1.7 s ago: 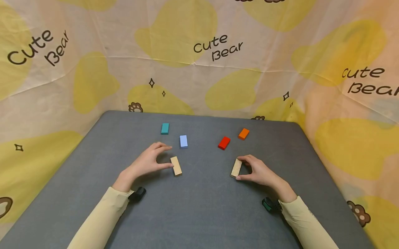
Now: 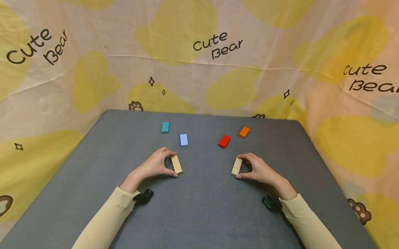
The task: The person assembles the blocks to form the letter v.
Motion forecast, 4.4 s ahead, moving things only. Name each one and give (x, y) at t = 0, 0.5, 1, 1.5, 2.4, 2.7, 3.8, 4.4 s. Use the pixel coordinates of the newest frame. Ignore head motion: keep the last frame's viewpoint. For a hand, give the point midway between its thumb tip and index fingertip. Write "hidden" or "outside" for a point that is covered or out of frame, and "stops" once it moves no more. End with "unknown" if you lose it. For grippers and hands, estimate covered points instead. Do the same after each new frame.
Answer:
plain wooden block: (176, 165) (177, 164) (177, 164) (177, 163) (178, 165) (179, 168) (181, 174) (182, 175)
left hand: (174, 165) (174, 165) (175, 165) (174, 164) (175, 167) (176, 170) (178, 177) (180, 178)

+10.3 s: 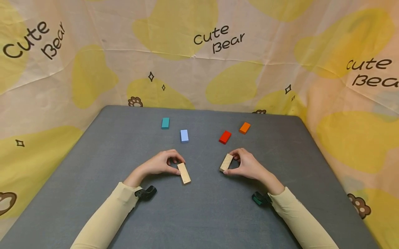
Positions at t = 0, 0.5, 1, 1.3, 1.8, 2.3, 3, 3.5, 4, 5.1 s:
plain wooden block: (226, 163) (220, 164) (214, 165) (210, 166) (206, 167) (203, 169) (200, 171) stops
right hand: (225, 164) (219, 164) (213, 166) (210, 167) (204, 169) (202, 170) (198, 172) stops

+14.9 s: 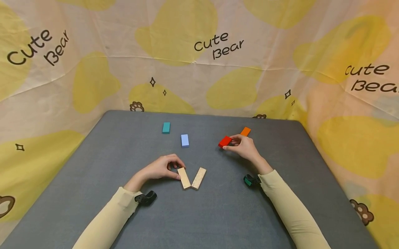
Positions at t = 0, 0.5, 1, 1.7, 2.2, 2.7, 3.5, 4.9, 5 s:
red block: (225, 142) (222, 144) (221, 146) (218, 147) (216, 149) (214, 151) (210, 153) (207, 158) (207, 158)
right hand: (224, 143) (222, 145) (221, 147) (217, 149) (215, 150) (214, 152) (211, 155) (207, 159) (207, 159)

